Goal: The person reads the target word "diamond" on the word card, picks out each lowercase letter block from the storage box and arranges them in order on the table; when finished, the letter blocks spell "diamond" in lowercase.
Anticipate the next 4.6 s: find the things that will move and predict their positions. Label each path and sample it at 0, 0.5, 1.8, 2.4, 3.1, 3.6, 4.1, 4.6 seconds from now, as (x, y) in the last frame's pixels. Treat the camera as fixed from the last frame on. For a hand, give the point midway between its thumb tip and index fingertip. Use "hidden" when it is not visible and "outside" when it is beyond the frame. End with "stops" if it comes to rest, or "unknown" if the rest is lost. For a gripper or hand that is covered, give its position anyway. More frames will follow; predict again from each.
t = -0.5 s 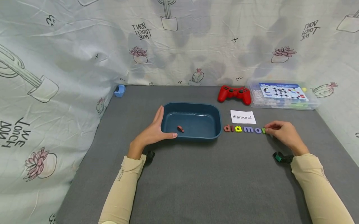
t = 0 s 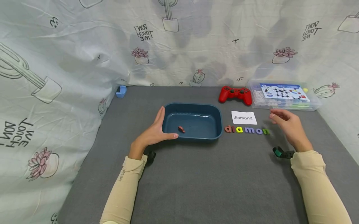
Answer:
right hand: (269, 113) (266, 89) (185, 93) (176, 126) (180, 129) stops

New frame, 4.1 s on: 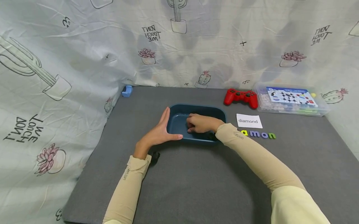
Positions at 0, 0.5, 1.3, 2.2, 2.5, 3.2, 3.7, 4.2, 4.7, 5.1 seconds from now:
reddish-brown letter d block: (190, 130) (190, 128) (191, 128) (210, 113) (218, 115) (240, 116) (255, 120) (259, 120) (261, 122) (263, 125)
right hand: (187, 131) (187, 129) (188, 130) (207, 111) (217, 114) (241, 114) (255, 119) (260, 122) (261, 122) (266, 123)

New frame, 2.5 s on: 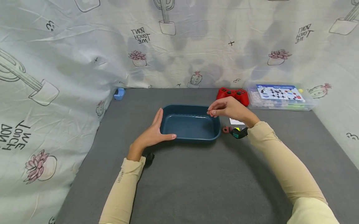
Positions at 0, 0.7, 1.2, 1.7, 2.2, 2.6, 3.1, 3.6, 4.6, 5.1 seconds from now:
reddish-brown letter d block: (209, 113) (231, 114) (245, 116) (249, 116) (251, 118) (253, 121) (258, 119) (263, 119) (272, 120) (273, 125)
right hand: (208, 112) (231, 112) (246, 115) (250, 119) (251, 119) (256, 119) (259, 115) (261, 117) (271, 117) (272, 122)

